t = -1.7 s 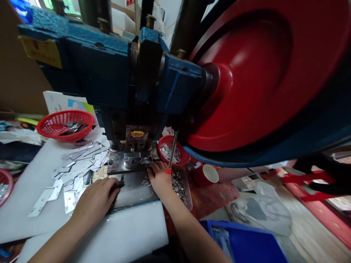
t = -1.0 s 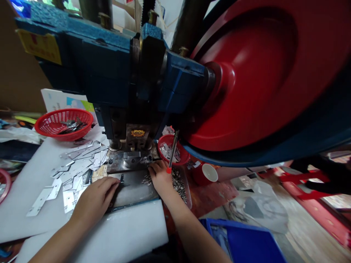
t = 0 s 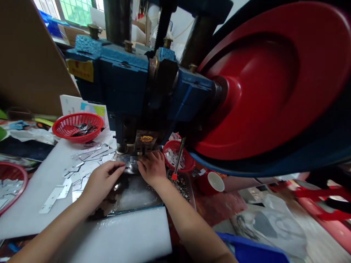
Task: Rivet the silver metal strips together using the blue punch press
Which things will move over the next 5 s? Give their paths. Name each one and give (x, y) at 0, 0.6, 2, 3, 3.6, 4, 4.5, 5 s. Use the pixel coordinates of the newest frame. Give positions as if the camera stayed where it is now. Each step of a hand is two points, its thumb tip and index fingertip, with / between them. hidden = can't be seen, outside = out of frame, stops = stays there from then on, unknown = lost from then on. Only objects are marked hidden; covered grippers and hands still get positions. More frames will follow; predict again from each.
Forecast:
small T-shaped metal piece: (127, 166) (135, 158) hidden hidden hidden hidden hidden hidden
silver metal strip: hidden hidden hidden hidden hidden hidden (93, 200) (100, 186)
left hand: (124, 166)/(124, 164) (132, 156)/(132, 155) (122, 169)/(123, 165) (103, 198)/(106, 192) (108, 197)/(108, 191) (97, 189)/(96, 186) (93, 203)/(95, 187) (101, 190)/(103, 182)
right hand: (139, 162)/(137, 160) (140, 163)/(139, 158) (183, 173)/(166, 171) (167, 163)/(158, 160) (173, 161)/(171, 156) (152, 179)/(150, 181) (148, 165)/(145, 167) (142, 164)/(138, 160)

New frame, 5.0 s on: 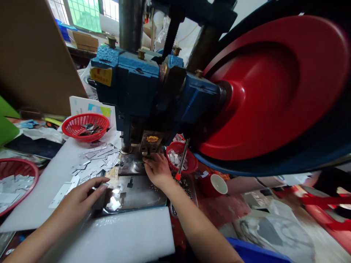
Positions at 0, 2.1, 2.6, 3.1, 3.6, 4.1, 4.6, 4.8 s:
silver metal strip: (106, 184) (139, 178) (143, 157) stops
small T-shaped metal piece: (130, 183) hidden hidden hidden (130, 179) (121, 166) (130, 163) (137, 162)
left hand: (107, 187)/(108, 180) (133, 176)/(133, 174) (140, 156)/(140, 152) (127, 160)/(127, 158) (131, 185)/(130, 180) (121, 173)/(122, 164) (129, 165)/(128, 162) (134, 159)/(134, 158)
right hand: (146, 163)/(142, 160) (145, 157)/(142, 155) (148, 158)/(147, 153) (157, 161)/(155, 159) (164, 171)/(161, 169) (159, 170)/(156, 171) (143, 161)/(141, 160) (142, 165)/(141, 160)

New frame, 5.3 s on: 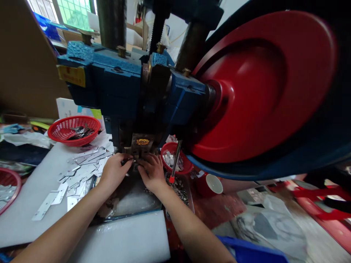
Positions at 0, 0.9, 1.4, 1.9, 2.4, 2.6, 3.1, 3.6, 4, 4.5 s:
silver metal strip: (136, 161) (136, 161) (136, 161) (157, 155) hidden hidden hidden hidden hidden hidden
silver metal strip: hidden hidden hidden hidden (92, 202) (94, 198) (111, 190) (115, 196) (115, 200) (131, 179)
left hand: (131, 159)/(133, 158) (118, 163)/(119, 161) (100, 202)/(105, 194) (83, 205)/(88, 192) (93, 204)/(92, 198) (96, 188)/(97, 184) (98, 176)/(113, 170) (111, 179)/(119, 177) (117, 181)/(125, 182) (129, 179)/(128, 176)
right hand: (139, 166)/(136, 162) (173, 170)/(159, 170) (166, 167)/(157, 163) (161, 156)/(160, 157) (150, 187)/(147, 187) (146, 190)/(144, 192) (138, 159)/(136, 157) (124, 192)/(119, 191) (122, 202)/(115, 199) (136, 176)/(131, 175)

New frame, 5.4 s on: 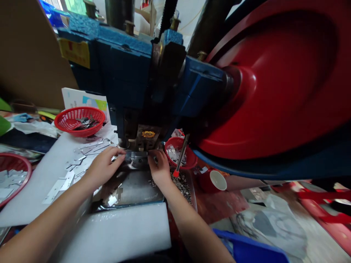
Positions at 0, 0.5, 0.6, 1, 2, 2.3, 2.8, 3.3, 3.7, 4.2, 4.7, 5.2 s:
silver metal strip: (137, 155) (140, 155) (140, 155) (140, 155) (140, 155) (140, 155) (140, 155) (140, 155) (140, 155) (140, 155) (140, 155) (181, 159)
small T-shaped metal piece: hidden (120, 190) (121, 192) (129, 189) (132, 159) (137, 154) (139, 154) (138, 153) hidden hidden hidden hidden
left hand: (125, 156)/(126, 154) (121, 195)/(121, 191) (122, 195)/(122, 192) (128, 192)/(131, 189) (129, 159)/(128, 158) (134, 152)/(134, 151) (135, 152)/(136, 151) (135, 152)/(136, 147) (108, 157)/(107, 154) (74, 170)/(74, 168) (81, 178)/(83, 174) (102, 193)/(103, 179)
right hand: (150, 156)/(148, 152) (158, 165)/(154, 164) (155, 167)/(152, 166) (151, 171)/(148, 168) (141, 158)/(139, 156) (142, 157)/(139, 155) (142, 159)/(140, 154) (140, 159)/(138, 155) (185, 169)/(168, 164) unknown

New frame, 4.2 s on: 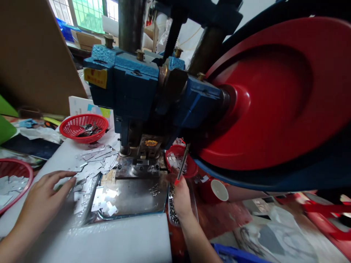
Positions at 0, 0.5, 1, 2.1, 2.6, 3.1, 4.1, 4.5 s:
silver metal strip: (141, 163) (141, 163) (182, 168) hidden hidden hidden hidden hidden
silver metal strip: hidden hidden (99, 195) (121, 191) (129, 186) (140, 159) stops
left hand: (75, 177)/(75, 174) (82, 185)/(84, 181) (102, 201)/(103, 187) (115, 178)/(131, 180) (127, 185)/(133, 190) (137, 159)/(138, 156) (118, 191)/(119, 190) (118, 191)/(120, 188)

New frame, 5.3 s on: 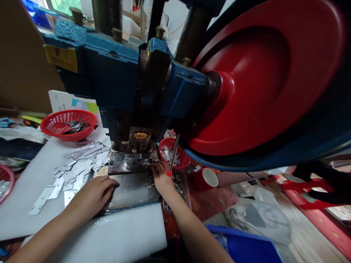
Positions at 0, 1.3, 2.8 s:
small T-shaped metal piece: (116, 184) (123, 172) (133, 156)
left hand: (113, 186)/(119, 184) (120, 174)/(122, 173) (129, 155)/(133, 151)
right hand: (154, 166)/(150, 167) (142, 160)/(140, 156) (141, 162)/(133, 159)

